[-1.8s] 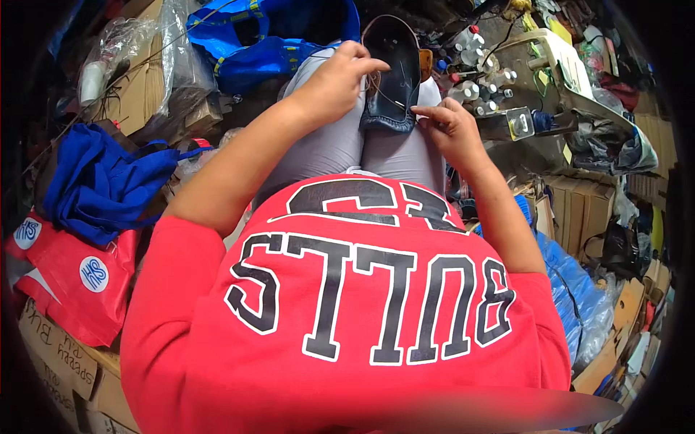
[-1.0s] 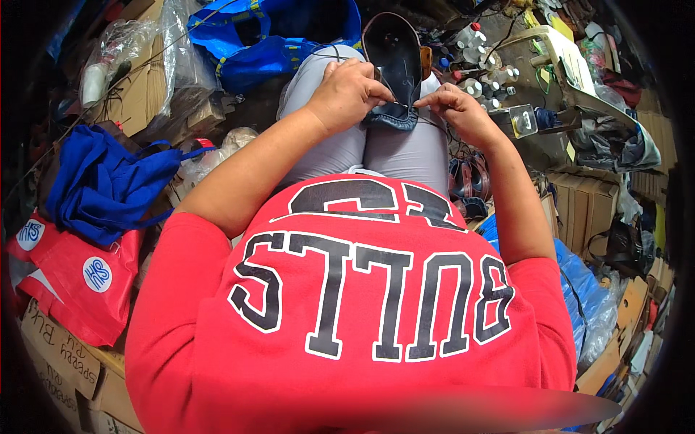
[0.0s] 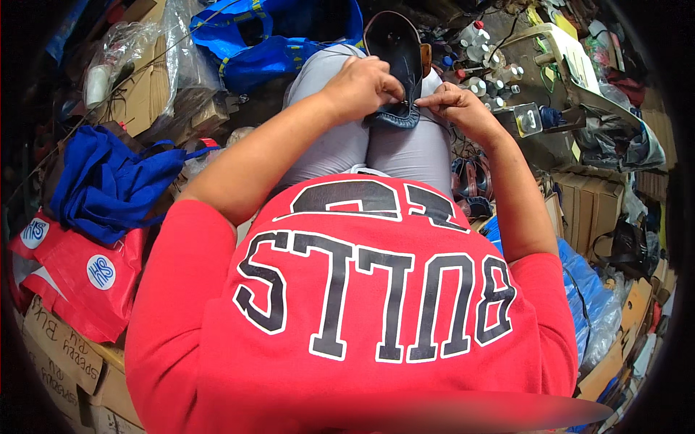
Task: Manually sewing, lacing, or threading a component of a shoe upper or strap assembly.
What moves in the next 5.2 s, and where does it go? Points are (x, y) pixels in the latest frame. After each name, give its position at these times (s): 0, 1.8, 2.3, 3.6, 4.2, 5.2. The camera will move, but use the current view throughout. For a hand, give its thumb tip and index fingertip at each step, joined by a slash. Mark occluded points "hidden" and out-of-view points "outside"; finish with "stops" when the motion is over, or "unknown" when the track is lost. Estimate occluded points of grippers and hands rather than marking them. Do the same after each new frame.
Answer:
black thread with needles: (408, 101) (430, 104) (381, 100) (423, 106) (412, 108) (384, 97)
left hand: (391, 100)/(398, 101) (394, 103)/(393, 101) (286, 97)/(291, 93) (407, 103)/(407, 84) (394, 110)/(409, 105) (315, 86)/(301, 91)
right hand: (443, 117)/(418, 103) (455, 89)/(458, 84) (478, 121)/(481, 119) (431, 107)/(426, 101) (429, 121)/(420, 117) (552, 133)/(533, 113)

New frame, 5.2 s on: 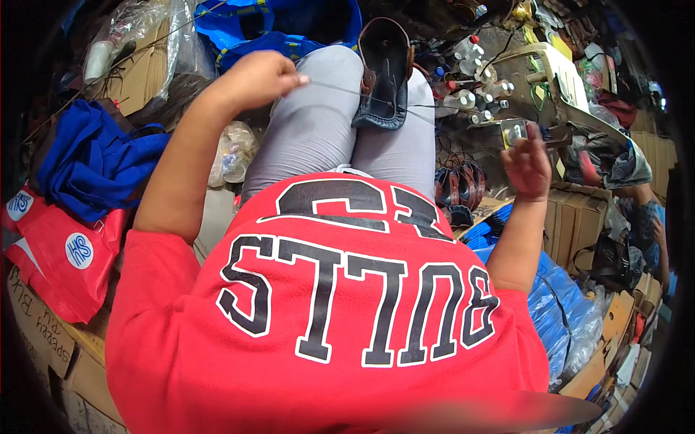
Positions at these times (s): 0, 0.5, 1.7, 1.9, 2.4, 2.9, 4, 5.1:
black thread with needles: (375, 98) (352, 85) (418, 115) (416, 116) (418, 120) (412, 108) (382, 100) (399, 105)
left hand: (308, 82)/(293, 86) (297, 21)/(283, 54) (389, 80)/(388, 64) (399, 92)/(407, 70) (401, 100)/(409, 93) (399, 102)/(412, 94) (333, 90)/(360, 87) (384, 104)/(391, 103)
right hand: (538, 143)/(520, 123) (455, 156)/(461, 168) (435, 122)/(426, 112) (431, 124)/(420, 112) (432, 124)/(421, 113) (427, 116)/(415, 108) (411, 134)/(403, 114) (425, 121)/(407, 106)

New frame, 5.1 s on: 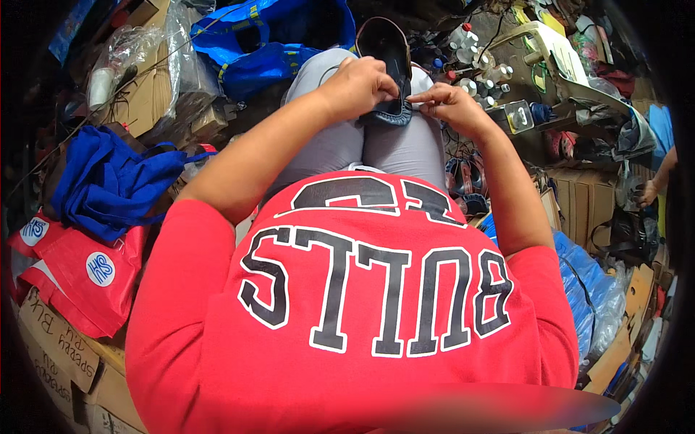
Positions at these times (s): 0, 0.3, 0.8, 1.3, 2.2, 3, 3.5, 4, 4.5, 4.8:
black thread with needles: (403, 100) (401, 99) (402, 102) (418, 117) (398, 99) (378, 94) (422, 106) (415, 107) (408, 107) (404, 102)
left hand: (387, 100)/(394, 99) (383, 106)/(386, 94) (377, 102)/(378, 97) (385, 104)/(388, 101) (367, 105)/(373, 105) (150, 74)/(147, 70) (401, 95)/(405, 71) (401, 101)/(403, 89) (387, 106)/(404, 102) (391, 99)/(404, 91)
right hand: (429, 113)/(411, 100) (416, 109)/(410, 97) (420, 103)/(426, 104) (438, 132)/(441, 128) (426, 107)/(420, 105) (522, 158)/(520, 153) (436, 99)/(426, 90) (421, 114)/(415, 106) (428, 114)/(414, 109) (421, 112)/(414, 109)

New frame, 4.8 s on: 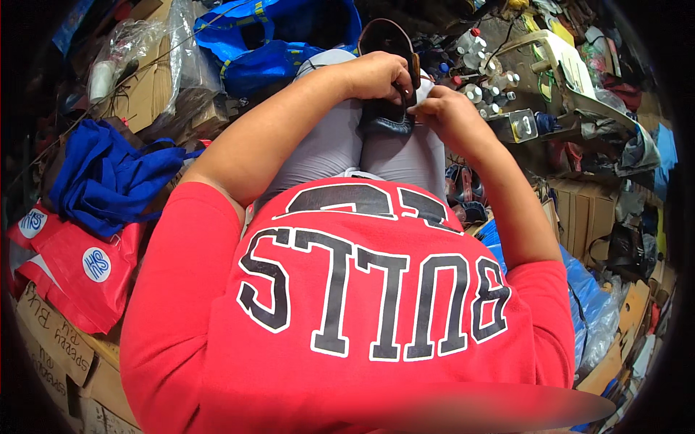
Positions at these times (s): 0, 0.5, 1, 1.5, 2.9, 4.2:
black thread with needles: (406, 106) (408, 110) (374, 84) (414, 111) (424, 123) (425, 119)
left hand: (393, 102)/(407, 94) (353, 123)/(355, 113) (311, 35)/(296, 68) (382, 135)/(388, 118) (405, 99)/(401, 72) (409, 101)/(416, 99)
right hand: (424, 117)/(416, 114) (533, 112)/(514, 99) (461, 140)/(472, 149) (469, 98)/(468, 89) (431, 135)/(444, 140) (435, 121)/(426, 112)

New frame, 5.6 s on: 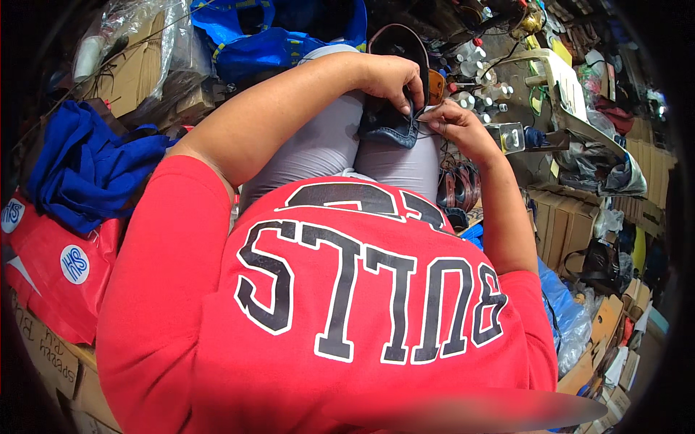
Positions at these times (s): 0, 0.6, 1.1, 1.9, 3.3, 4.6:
black thread with needles: (421, 124) (422, 120) (417, 118) (391, 111) stops
left hand: (402, 114)/(417, 109) (398, 113)/(415, 105) (398, 114)/(413, 104) (362, 108)/(382, 106) (378, 106)/(387, 108) (369, 108)/(376, 105)
right hand: (430, 126)/(421, 119) (431, 124)/(421, 115) (422, 126)/(419, 114) (424, 150)/(411, 129) (420, 120)/(407, 113) (421, 128)/(410, 115)

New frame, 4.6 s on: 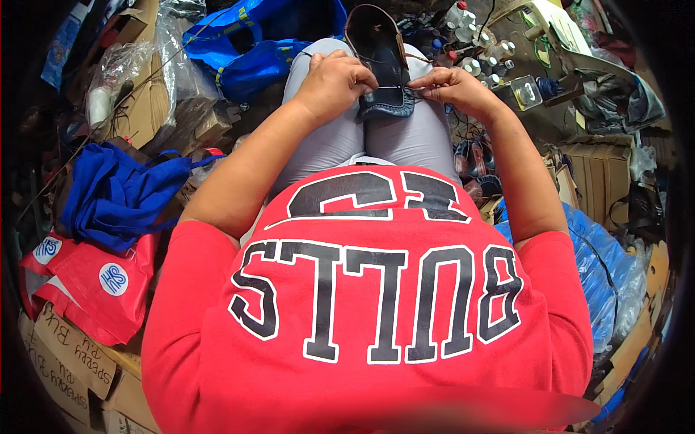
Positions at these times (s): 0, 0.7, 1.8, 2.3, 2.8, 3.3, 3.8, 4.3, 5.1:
black thread with needles: (391, 88) (404, 88) (420, 87) (383, 92) (379, 92) (387, 95) (417, 92) (411, 93) (406, 87)
left hand: (367, 89)/(372, 84) (392, 96)/(389, 85) (388, 96)/(390, 94) (299, 109)/(308, 105) (295, 81)/(304, 77) (307, 54)/(313, 35) (398, 85)/(399, 67) (391, 93)/(405, 83) (391, 79)/(396, 49)
right hand: (424, 96)/(410, 86) (417, 95)/(410, 89) (449, 61)/(451, 53) (483, 91)/(480, 89) (451, 104)/(451, 103) (488, 114)/(483, 105) (425, 93)/(420, 88) (428, 104)/(416, 95) (415, 94)/(415, 88)

